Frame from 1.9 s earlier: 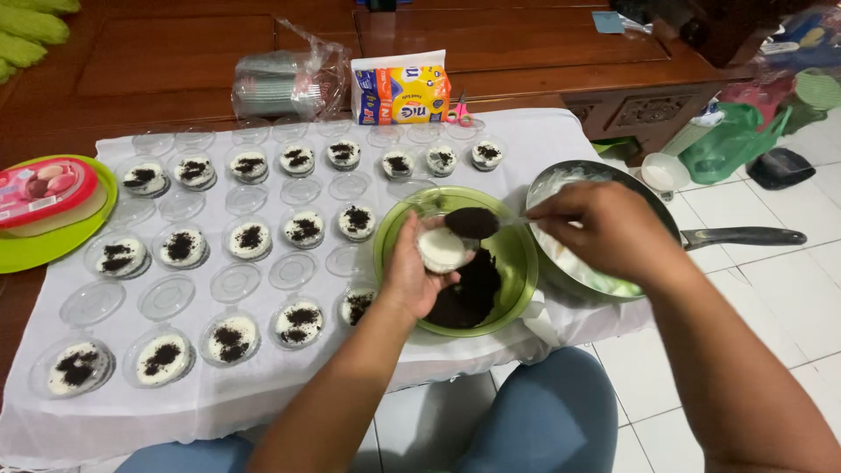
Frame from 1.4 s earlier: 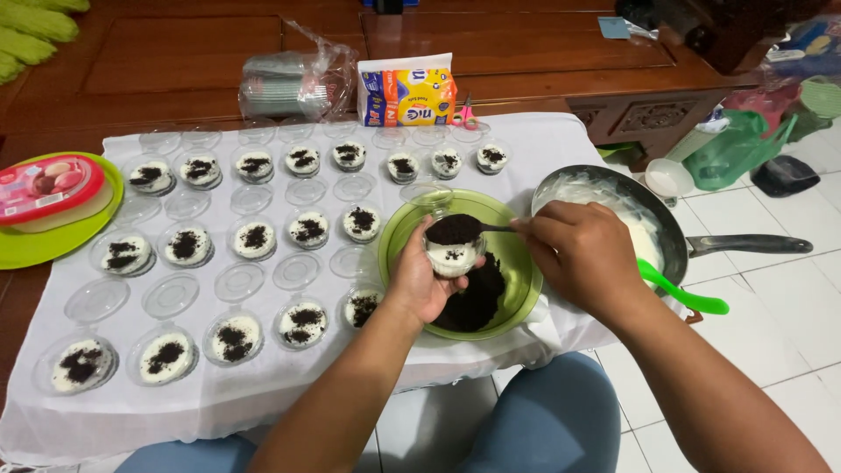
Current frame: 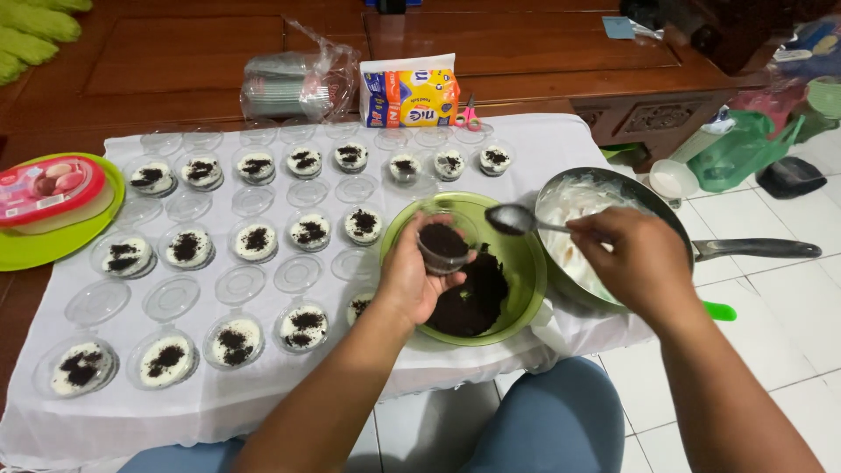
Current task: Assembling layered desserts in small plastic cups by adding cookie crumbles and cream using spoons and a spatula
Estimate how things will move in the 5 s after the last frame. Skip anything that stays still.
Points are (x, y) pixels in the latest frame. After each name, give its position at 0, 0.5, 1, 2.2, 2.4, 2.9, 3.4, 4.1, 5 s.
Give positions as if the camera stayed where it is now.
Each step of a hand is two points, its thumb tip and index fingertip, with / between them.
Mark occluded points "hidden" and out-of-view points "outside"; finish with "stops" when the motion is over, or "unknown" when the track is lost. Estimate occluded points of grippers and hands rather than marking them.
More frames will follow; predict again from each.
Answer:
clear plastic cup of layered dessert: (444, 246) (451, 253) (458, 266) (441, 258) (454, 261) (462, 264) (467, 266) (464, 265) (406, 244)
metal spoon: (541, 226) (528, 231) (490, 262) (489, 295) stops
green plastic spatula: (710, 309) (710, 309) (710, 309) (671, 284) (671, 280) (658, 220) (668, 253) (605, 247) (595, 241)
left hand: (421, 214)/(449, 220) (426, 220)/(446, 224) (436, 230)/(459, 234) (423, 234)/(449, 233) (437, 233)/(463, 235) (444, 236)/(472, 237) (448, 238)/(477, 240) (446, 236)/(475, 240) (382, 221)/(410, 216)
right hand: (575, 235)/(571, 228) (570, 241)/(564, 233) (528, 260)/(522, 256) (605, 263)/(610, 254) (682, 294)/(683, 300) (654, 222)/(649, 221) (659, 255)/(667, 250) (598, 247)/(596, 259) (595, 243)/(589, 248)

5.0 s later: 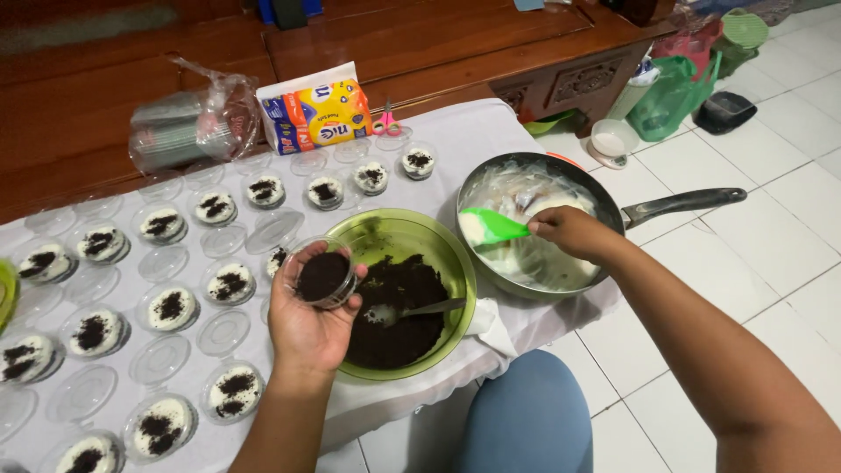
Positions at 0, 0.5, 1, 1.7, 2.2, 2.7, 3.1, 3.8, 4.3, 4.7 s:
clear plastic cup of layered dessert: (325, 276) (406, 245) (491, 209) (480, 217) (494, 217) (437, 210) (422, 212) (468, 221) (456, 218) (456, 222)
green plastic spatula: (520, 230) (562, 201) (589, 162) (565, 170) (593, 181) (550, 246) (512, 222) (552, 180) (535, 186) (543, 184)
left hand: (292, 258)/(322, 245) (380, 220)/(404, 219) (476, 180)/(491, 183) (466, 192)/(477, 191) (478, 190)/(500, 191) (422, 181)/(443, 181) (404, 182)/(430, 182) (451, 188)/(474, 191) (434, 192)/(453, 187) (427, 192)/(458, 194)
right hand: (532, 226)/(529, 230) (577, 204)/(577, 200) (610, 165)/(601, 157) (602, 174)/(589, 166) (615, 184)/(603, 188) (561, 236)/(570, 237) (526, 223)/(523, 230) (582, 178)/(580, 183) (559, 188)/(563, 186) (572, 193)/(579, 187)

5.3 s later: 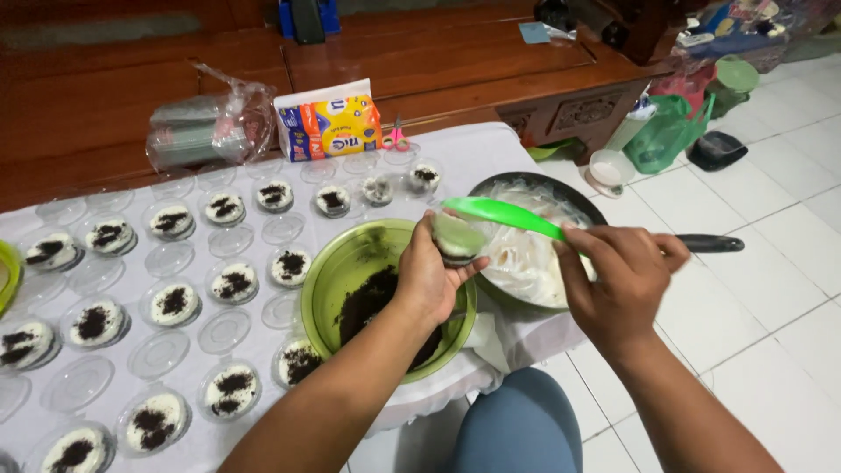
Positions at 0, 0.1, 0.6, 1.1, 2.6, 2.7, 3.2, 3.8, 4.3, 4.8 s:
clear plastic cup of layered dessert: (459, 238) (459, 238) (463, 237) (466, 238) (423, 270) (403, 277) (330, 277) (330, 279) (352, 275) (353, 273)
metal spoon: (453, 313) (453, 313) (453, 313) (453, 313) (453, 313) (453, 313) (391, 331) (387, 326) (371, 255) (356, 259)
green plastic spatula: (541, 226) (539, 225) (553, 209) (549, 221) (574, 283) (572, 287) (564, 306) stops
left hand: (428, 213)/(452, 217) (427, 214)/(452, 217) (436, 211)/(463, 212) (439, 214)/(465, 215) (401, 245)/(429, 244) (380, 252)/(409, 248) (302, 262)/(331, 249) (300, 265)/(328, 252) (324, 257)/(349, 252) (326, 251)/(347, 252)
right hand: (563, 233)/(564, 232) (561, 235)/(562, 232) (581, 231)/(583, 223) (575, 242)/(585, 232) (596, 299)/(580, 292) (591, 305)/(577, 296) (434, 310)/(434, 302) (424, 312)/(423, 311) (426, 255)/(422, 242) (417, 257)/(409, 255)

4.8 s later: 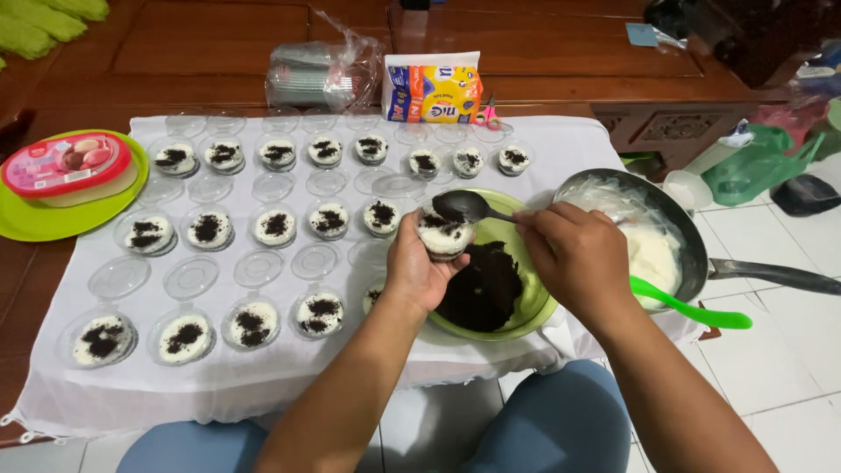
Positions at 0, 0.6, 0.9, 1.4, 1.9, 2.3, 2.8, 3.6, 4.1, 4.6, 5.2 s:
clear plastic cup of layered dessert: (445, 234) (448, 237) (450, 238) (436, 231) (463, 241) (486, 239) (576, 137) (557, 152) (540, 149) (517, 144) (517, 144)
metal spoon: (493, 213) (503, 208) (504, 212) (478, 285) (483, 279) stops
left hand: (427, 208)/(443, 213) (429, 213)/(450, 215) (430, 213)/(452, 214) (415, 210)/(437, 208) (449, 213)/(469, 225) (457, 207)/(481, 220) (423, 218)/(445, 216) (416, 225)/(445, 222) (407, 214)/(433, 211) (310, 128)/(317, 134) (282, 69)/(263, 60)
right hand: (527, 228)/(520, 225) (537, 228)/(533, 231) (529, 230)/(527, 229) (505, 282)/(496, 284) (487, 259)/(500, 201) (476, 267)/(477, 196) (568, 147)/(579, 104) (556, 170)/(564, 124) (506, 156)/(504, 146) (387, 130)/(386, 128) (348, 89)/(376, 75)

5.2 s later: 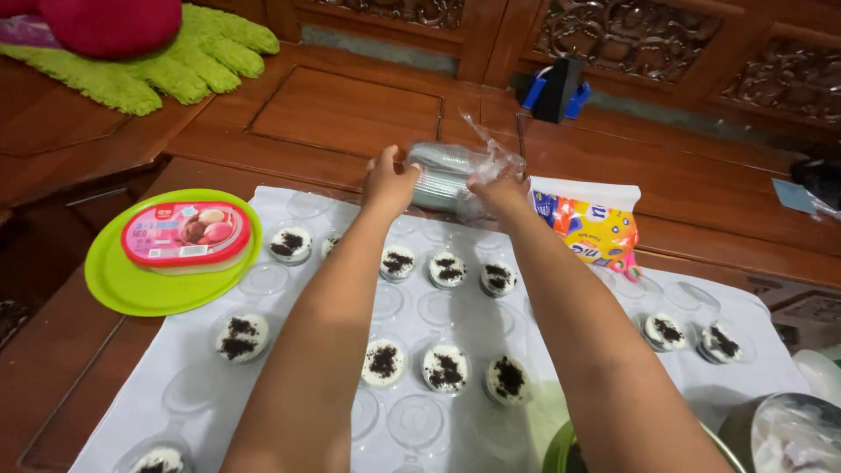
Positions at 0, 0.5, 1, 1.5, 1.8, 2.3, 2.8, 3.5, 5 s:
plastic bag of stacked cups: (460, 177) (455, 166) (446, 144) (490, 90) (585, 193) (648, 316) (681, 348) (657, 342) (524, 202)
left hand: (416, 165)/(396, 148) (414, 160)/(404, 166) (385, 144)/(391, 164) (419, 101)/(422, 126) (490, 213)/(481, 206) (576, 349)/(522, 297) (594, 394)/(534, 318) (557, 377)/(507, 310) (446, 273)/(470, 262)
right hand: (472, 192)/(502, 181) (474, 158)/(480, 150) (483, 114)/(480, 118) (556, 74)/(557, 77) (668, 237)/(673, 214) (687, 404)/(705, 324) (688, 455)/(721, 368) (678, 444)/(709, 362) outside/(839, 158)

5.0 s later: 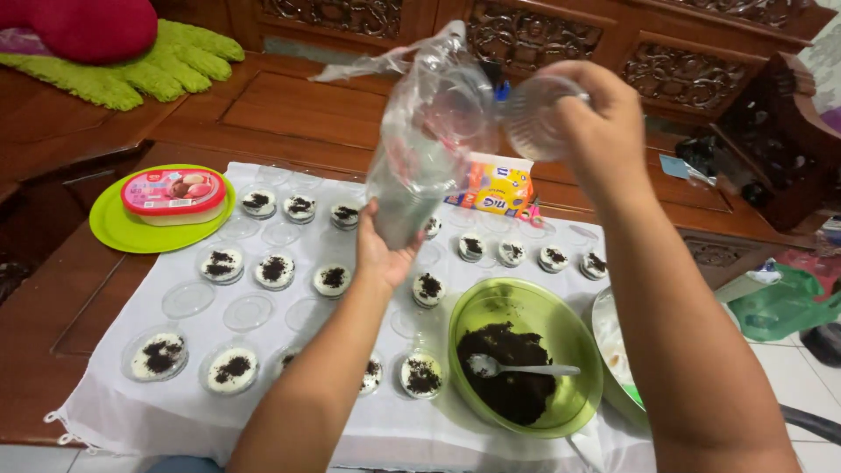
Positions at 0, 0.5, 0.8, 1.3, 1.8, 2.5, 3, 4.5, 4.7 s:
plastic bag of stacked cups: (427, 147) (392, 101) (391, 111) (398, 150) (403, 153) stops
empty clear plastic cup with hinged lid: (539, 118) (641, 244) (603, 300) (596, 317) (605, 319) (571, 282) (532, 318) (476, 321) (477, 322)
empty clear plastic cup with hinged lid: (543, 116) (644, 241) (605, 298) (598, 315) (606, 318) (573, 280) (539, 316) (630, 371) (630, 371)
left hand: (376, 199)/(397, 197) (344, 130)/(356, 136) (353, 129)/(360, 135) (375, 138)/(369, 146) (381, 133)/(367, 146) (506, 272)/(498, 239) (546, 324)/(527, 295) (471, 321)/(470, 291) (471, 322)/(470, 292)
right hand: (561, 109)/(537, 81) (657, 225)/(641, 211) (605, 288)/(586, 278) (594, 307)/(563, 303) (601, 307)/(577, 302) (581, 270)/(573, 263) (550, 311)/(552, 306) (658, 374)/(661, 373) (658, 376)/(662, 373)

